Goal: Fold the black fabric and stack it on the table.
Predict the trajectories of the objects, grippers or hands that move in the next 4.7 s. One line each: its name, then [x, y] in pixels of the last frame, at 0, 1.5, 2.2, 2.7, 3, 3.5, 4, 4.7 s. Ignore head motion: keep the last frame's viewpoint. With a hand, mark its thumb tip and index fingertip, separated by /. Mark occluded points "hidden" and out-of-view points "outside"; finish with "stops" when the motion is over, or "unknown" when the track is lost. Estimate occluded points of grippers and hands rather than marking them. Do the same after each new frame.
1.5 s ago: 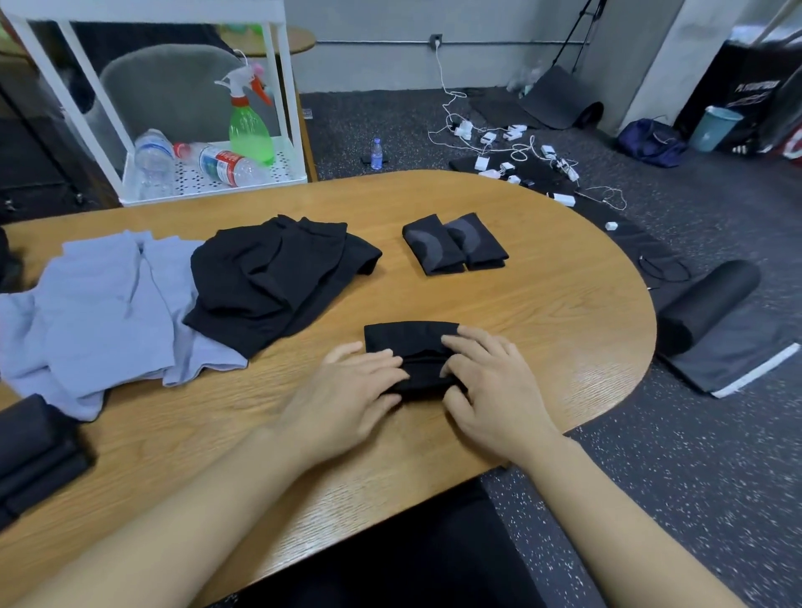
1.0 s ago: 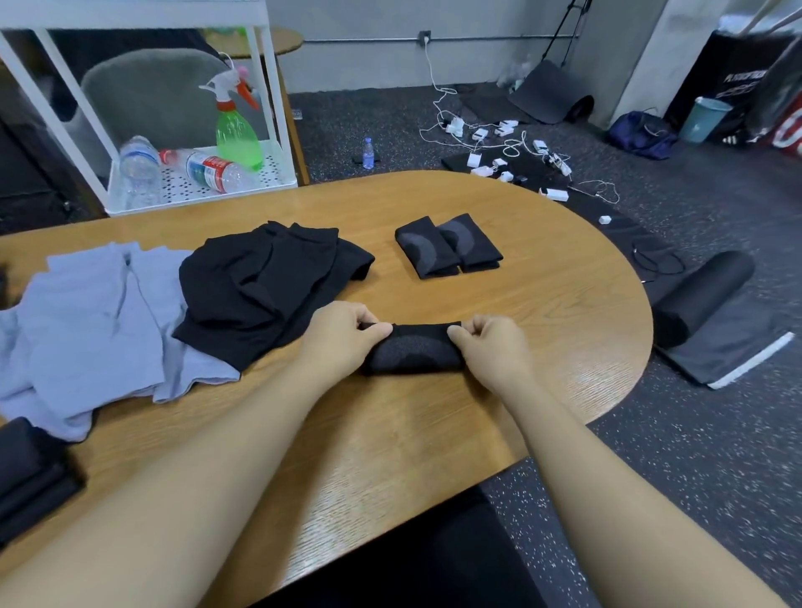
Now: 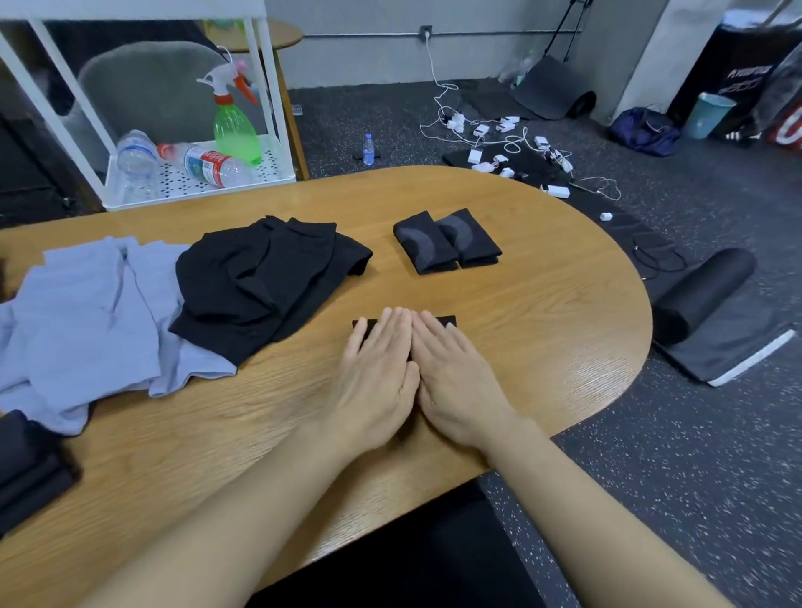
black knee sleeve with gray patch: [405, 336] [427, 306] [476, 221] [477, 224] [473, 224] stops
black knee sleeve with gray patch: [278, 278] [278, 278] [278, 278] [278, 278] [278, 278] [278, 278] [278, 278] [247, 220]
left hand: [414, 351]/[407, 305] [402, 274]/[394, 270] [443, 204]/[464, 192] [462, 199]/[473, 196] [457, 222]/[468, 209] [351, 223]/[363, 194] [199, 304]/[213, 258] [188, 208]/[175, 168]
right hand: [418, 365]/[403, 315] [461, 319]/[473, 315] [508, 225]/[510, 225] [503, 232]/[497, 236] [477, 253]/[473, 246] [428, 252]/[422, 238] [307, 274]/[305, 251] [241, 165]/[210, 132]

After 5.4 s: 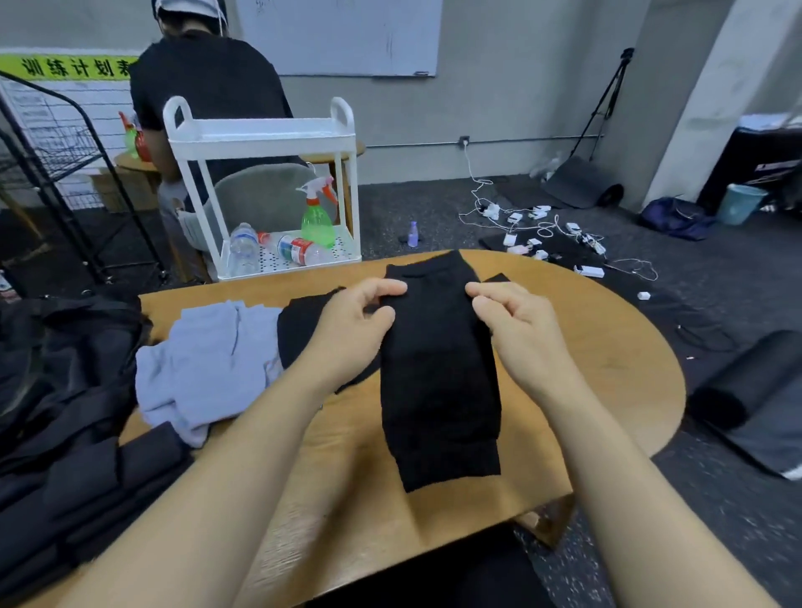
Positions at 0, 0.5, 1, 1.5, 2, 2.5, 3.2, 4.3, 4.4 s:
black knee sleeve with gray patch: [439, 370] [444, 416] [445, 420] [447, 414] [448, 416] [456, 417] [453, 392] stops
left hand: [385, 305]/[407, 283] [397, 352]/[404, 349] [443, 380]/[425, 349] [397, 388]/[387, 361] [427, 442]/[420, 396] [443, 503]/[455, 456] [429, 400]/[424, 420] [475, 443]/[445, 394] [468, 443]/[440, 394]
right hand: [476, 297]/[460, 281] [490, 366]/[493, 345] [444, 374]/[459, 347] [487, 394]/[502, 364] [455, 452]/[469, 404] [492, 450]/[488, 410] [484, 406]/[493, 425] [468, 454]/[477, 420] [469, 453]/[481, 425]

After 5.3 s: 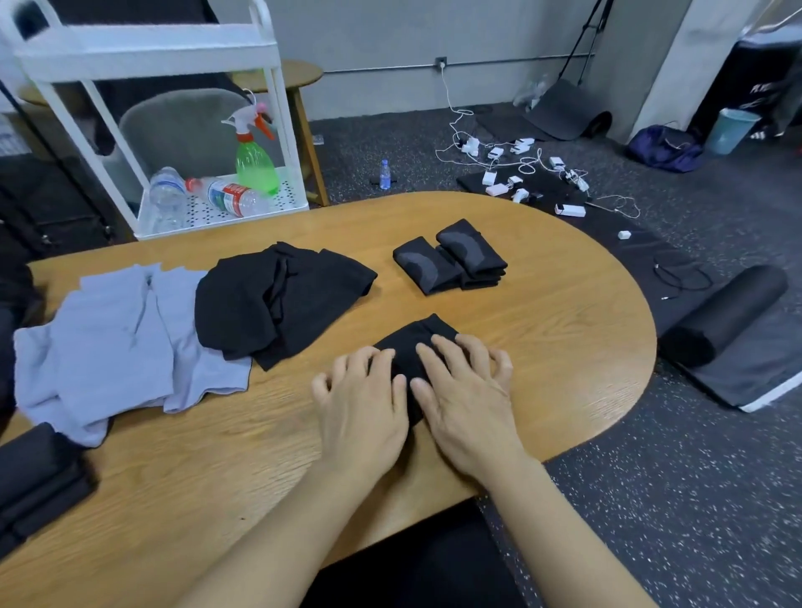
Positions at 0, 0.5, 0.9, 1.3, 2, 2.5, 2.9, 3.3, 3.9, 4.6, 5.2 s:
black knee sleeve with gray patch: [411, 357] [411, 366] [404, 368] [400, 369] [399, 388] [395, 375] [396, 369] [392, 373] [390, 375] stops
left hand: [397, 370]/[392, 343] [421, 369]/[409, 361] [390, 377]/[410, 359] [395, 395]/[408, 386] [398, 467]/[384, 390] [372, 395]/[366, 410] [361, 372]/[346, 400] [360, 383]/[347, 408] [357, 383]/[343, 374] [376, 425]/[375, 367] [371, 412]/[369, 398]
right hand: [419, 378]/[423, 356] [435, 361]/[439, 364] [427, 399]/[445, 397] [435, 374]/[433, 369] [409, 454]/[433, 424] [431, 404]/[427, 397] [426, 362]/[446, 389] [423, 365]/[441, 382] [435, 363]/[451, 390] [406, 420]/[420, 382] [426, 421]/[427, 408]

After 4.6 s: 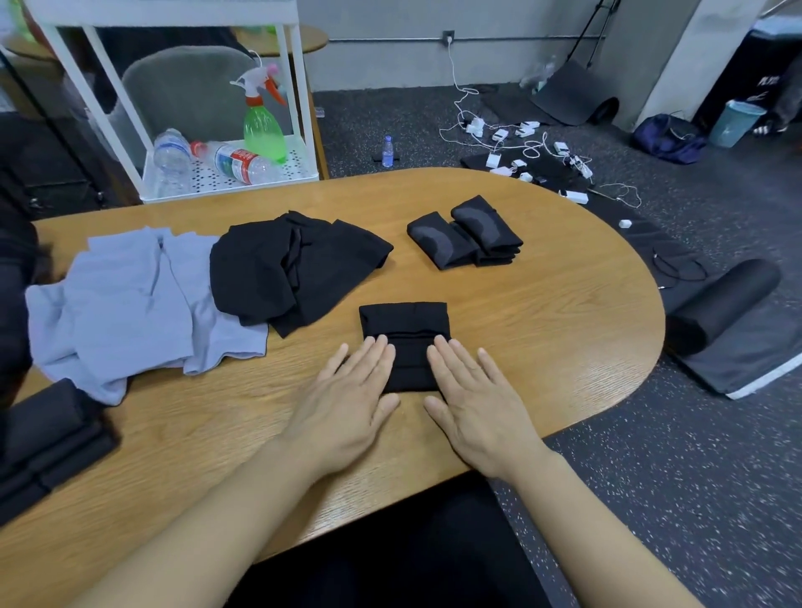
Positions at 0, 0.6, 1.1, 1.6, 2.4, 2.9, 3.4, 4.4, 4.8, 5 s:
black knee sleeve with gray patch: [406, 345] [406, 351] [405, 336] [403, 327] [403, 323] [402, 329] [405, 334] [450, 222] [443, 233] [444, 233]
left hand: [399, 391]/[394, 337] [394, 379]/[388, 367] [387, 342]/[395, 345] [372, 301]/[363, 308] [410, 341]/[393, 304] [370, 308]/[363, 317] [376, 317]/[355, 326] [421, 203]/[447, 196] [419, 213]/[445, 213] [426, 213]/[443, 214]
right hand: [425, 388]/[436, 354] [443, 391]/[444, 378] [444, 353]/[431, 348] [437, 304]/[447, 323] [418, 347]/[413, 304] [431, 300]/[438, 292] [433, 310]/[451, 319] [489, 211]/[489, 211] [465, 234]/[473, 242] [468, 228]/[473, 240]

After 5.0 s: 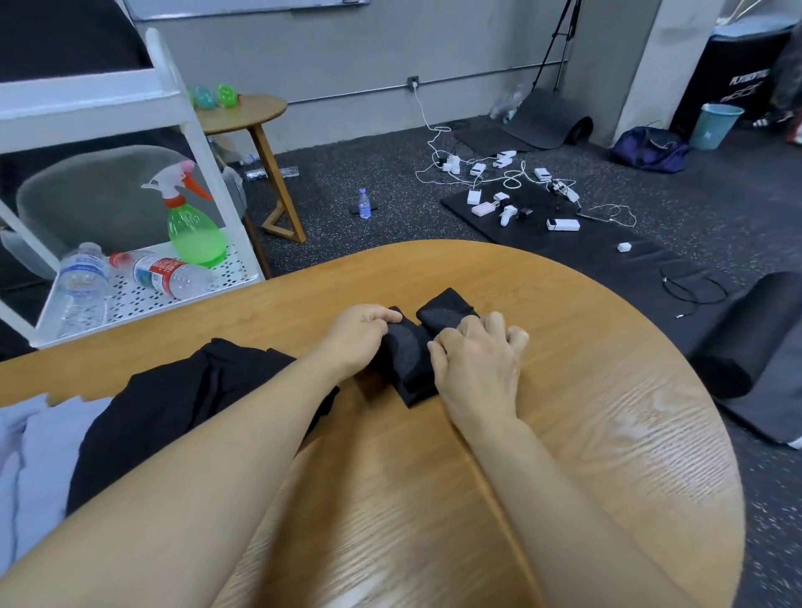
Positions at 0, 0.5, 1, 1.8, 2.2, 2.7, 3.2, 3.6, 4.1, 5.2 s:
black knee sleeve: [247, 375] [247, 375] [247, 375] [189, 418] [121, 451] outside outside outside [326, 593] outside
left hand: [381, 325]/[406, 320] [413, 345]/[414, 330] [353, 399]/[368, 358] [39, 552]/[112, 447] outside [169, 605]/[187, 503] [208, 550]/[231, 517] [273, 536]/[295, 446] [264, 565]/[262, 464] outside/[248, 605]
right hand: [438, 343]/[447, 358] [427, 388]/[430, 374] [416, 398]/[411, 367] [195, 410]/[178, 374] [59, 451]/outside [269, 589]/[233, 572] [363, 504]/[355, 460] [286, 506]/[311, 436] [320, 505]/[345, 434] outside/[369, 563]

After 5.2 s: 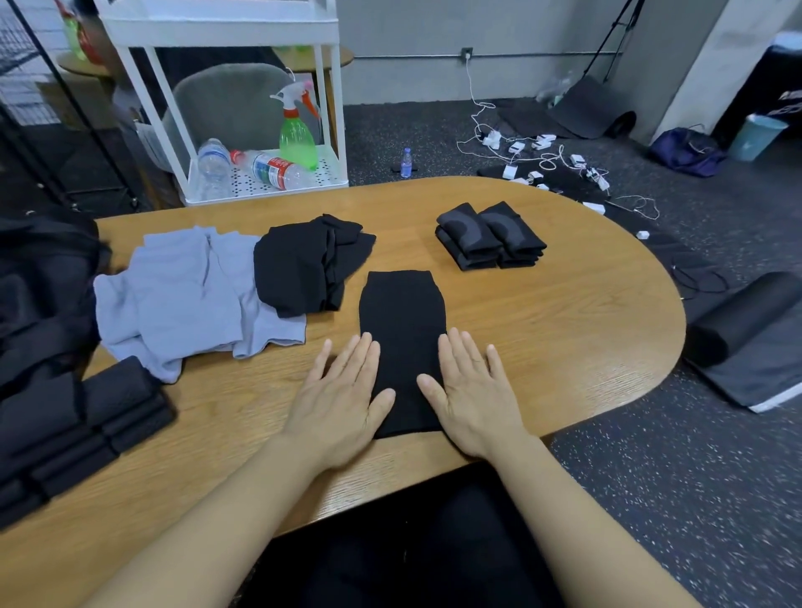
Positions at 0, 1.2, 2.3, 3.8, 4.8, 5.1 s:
black knee sleeve: [403, 351] [401, 330] [405, 321] [436, 324] stops
left hand: [390, 387]/[376, 334] [395, 359]/[390, 364] [379, 344]/[387, 330] [417, 326]/[418, 310] [428, 340]/[427, 327] [404, 340]/[428, 325]
right hand: [425, 374]/[445, 330] [427, 356]/[430, 369] [440, 344]/[436, 326] [450, 328]/[449, 315] [460, 352]/[470, 348] [468, 341]/[468, 345]

